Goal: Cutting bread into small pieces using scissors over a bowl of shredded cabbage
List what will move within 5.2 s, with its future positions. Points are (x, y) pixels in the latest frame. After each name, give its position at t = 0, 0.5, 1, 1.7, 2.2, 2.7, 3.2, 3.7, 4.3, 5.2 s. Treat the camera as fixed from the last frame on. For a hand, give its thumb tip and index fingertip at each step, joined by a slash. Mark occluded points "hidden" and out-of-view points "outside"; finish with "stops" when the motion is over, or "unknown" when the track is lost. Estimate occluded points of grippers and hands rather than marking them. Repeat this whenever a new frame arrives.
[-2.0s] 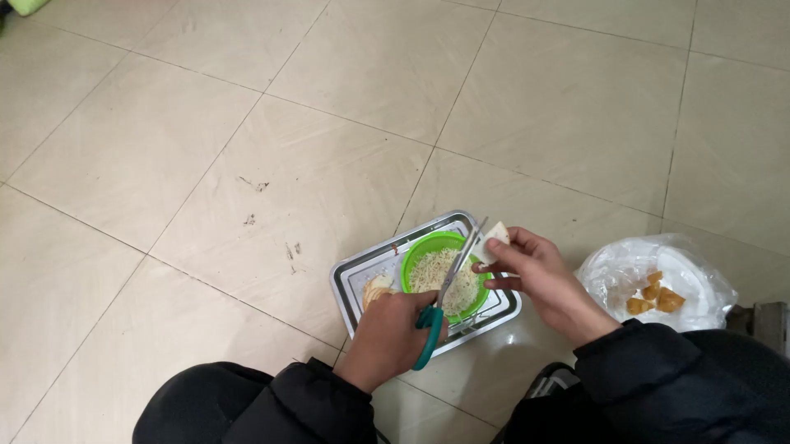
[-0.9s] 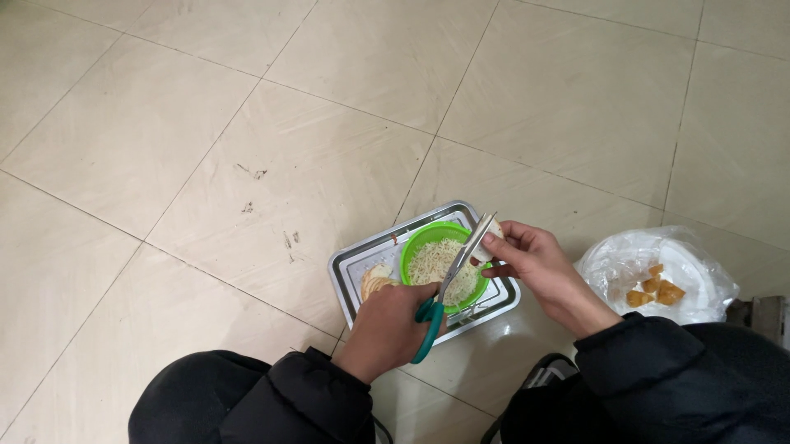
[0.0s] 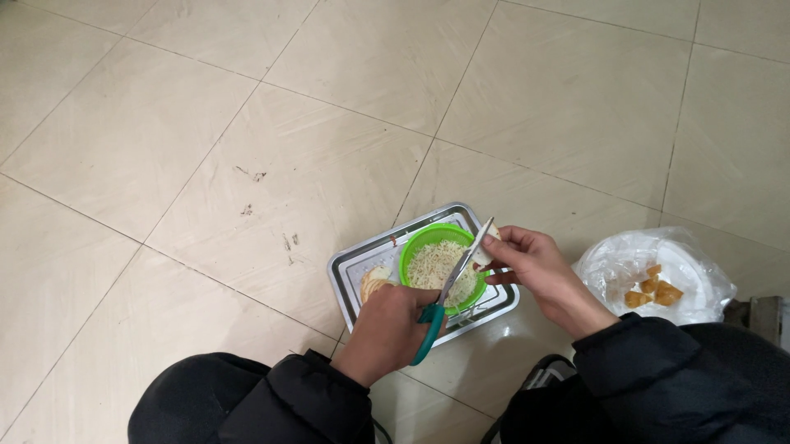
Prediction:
small piece of white bread: (486, 244) (488, 238) (493, 234) (488, 235) (488, 238) (484, 242) (482, 244) (494, 228) (495, 229) (486, 235)
left hand: (439, 322)/(440, 319) (437, 319)/(435, 319) (438, 319)/(438, 296) (438, 316)/(441, 296) (434, 320)/(438, 310) (435, 321)/(440, 309) (438, 322)/(439, 318) (434, 318)/(441, 297) (437, 316)/(440, 290) (436, 321)/(433, 298)
right hand: (486, 240)/(479, 252) (489, 239)/(480, 244) (495, 234)/(486, 242) (489, 236)/(481, 242) (489, 237)/(482, 244) (485, 241)/(478, 246) (485, 240)/(479, 248) (498, 227)/(489, 232) (499, 231)/(491, 234) (489, 236)/(479, 237)

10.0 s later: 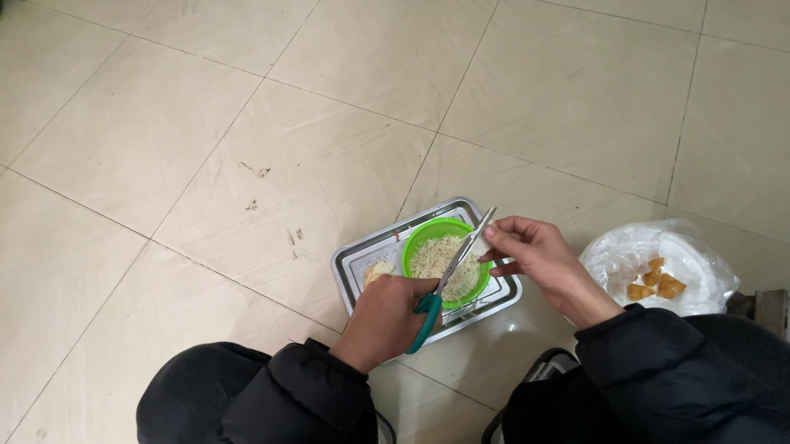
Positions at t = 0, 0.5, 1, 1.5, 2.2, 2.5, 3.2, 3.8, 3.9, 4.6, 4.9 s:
small piece of white bread: (481, 239) (482, 241) (490, 226) (487, 232) (486, 234) (484, 236) (488, 230) (497, 229) (498, 229) (488, 232) (489, 229)
left hand: (434, 318)/(442, 295) (432, 314)/(439, 304) (437, 312)/(438, 288) (436, 316)/(441, 290) (434, 317)/(443, 286) (431, 315)/(437, 302) (434, 315)/(438, 302) (439, 317)/(446, 284) (441, 318)/(446, 285) (430, 320)/(434, 281) (430, 317)/(433, 277)
right hand: (488, 232)/(479, 240) (488, 235)/(482, 240) (496, 224)/(489, 229) (492, 232)/(483, 234) (491, 232)/(482, 235) (490, 231)/(482, 236) (494, 231)/(486, 236) (503, 231)/(494, 235) (503, 230)/(493, 233) (491, 233)/(495, 231) (493, 234)/(495, 225)

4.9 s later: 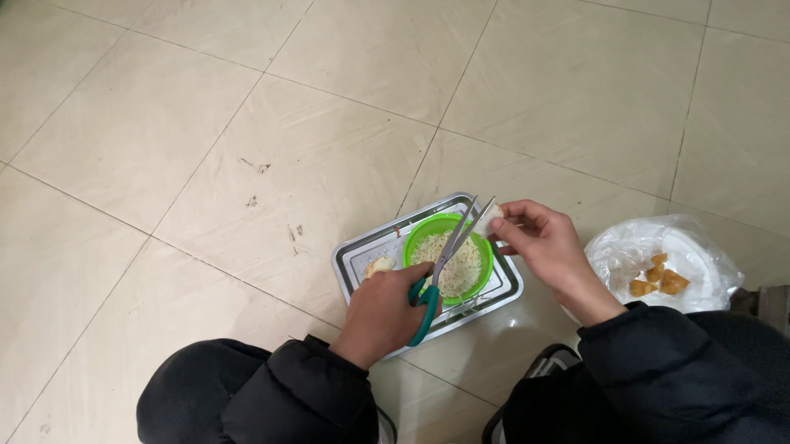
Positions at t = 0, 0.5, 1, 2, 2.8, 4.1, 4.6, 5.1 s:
left hand: (429, 309)/(431, 269) (447, 313)/(436, 277) (453, 310)/(439, 279) (447, 313)/(439, 301) (431, 314)/(437, 273) (442, 314)/(434, 279) stops
right hand: (491, 225)/(494, 216) (493, 216)/(488, 218) (488, 219)/(485, 224) (487, 225)/(485, 232) (495, 222)/(492, 229) (493, 219)/(487, 225) (488, 225)/(484, 229) (487, 226)/(482, 230)

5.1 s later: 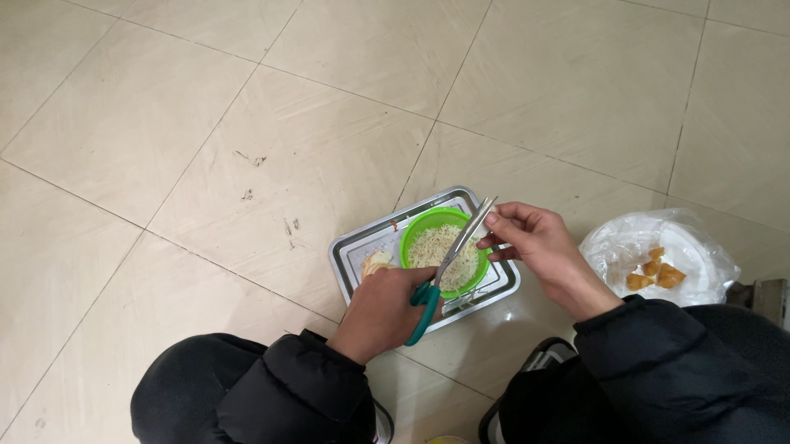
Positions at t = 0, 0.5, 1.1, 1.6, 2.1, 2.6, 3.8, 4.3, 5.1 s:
small piece of white bread: (485, 222) (483, 224) (484, 220) (494, 210) (488, 222) (487, 221) (483, 227) (486, 220) (501, 209)
right hand: (489, 216)/(483, 220) (489, 217)/(484, 221) (489, 218)/(487, 222) (501, 208)/(495, 213) (492, 217)/(488, 224) (492, 215)/(487, 219) (489, 220)/(483, 223) (492, 214)/(487, 221) (507, 206)/(501, 214)

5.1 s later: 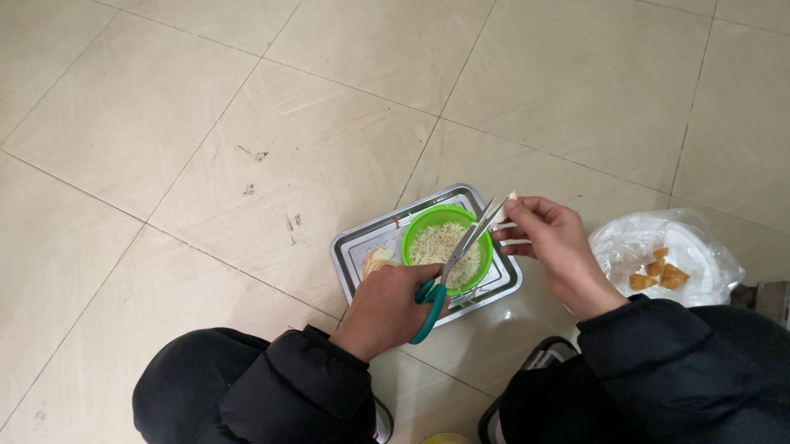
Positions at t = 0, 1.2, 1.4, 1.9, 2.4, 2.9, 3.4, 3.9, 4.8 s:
small piece of white bread: (504, 207) (491, 213) (491, 215) (491, 215) (489, 218) (496, 211) (493, 211) stops
left hand: (452, 307)/(442, 271) (455, 303)/(440, 273) (453, 300)/(440, 271) (451, 303)/(441, 278) (449, 303)/(434, 298) (451, 301)/(441, 278) (455, 306)/(441, 269) (453, 308)/(439, 272) (452, 303)/(441, 277)
right hand: (509, 203)/(504, 212) (496, 210)/(490, 214) stops

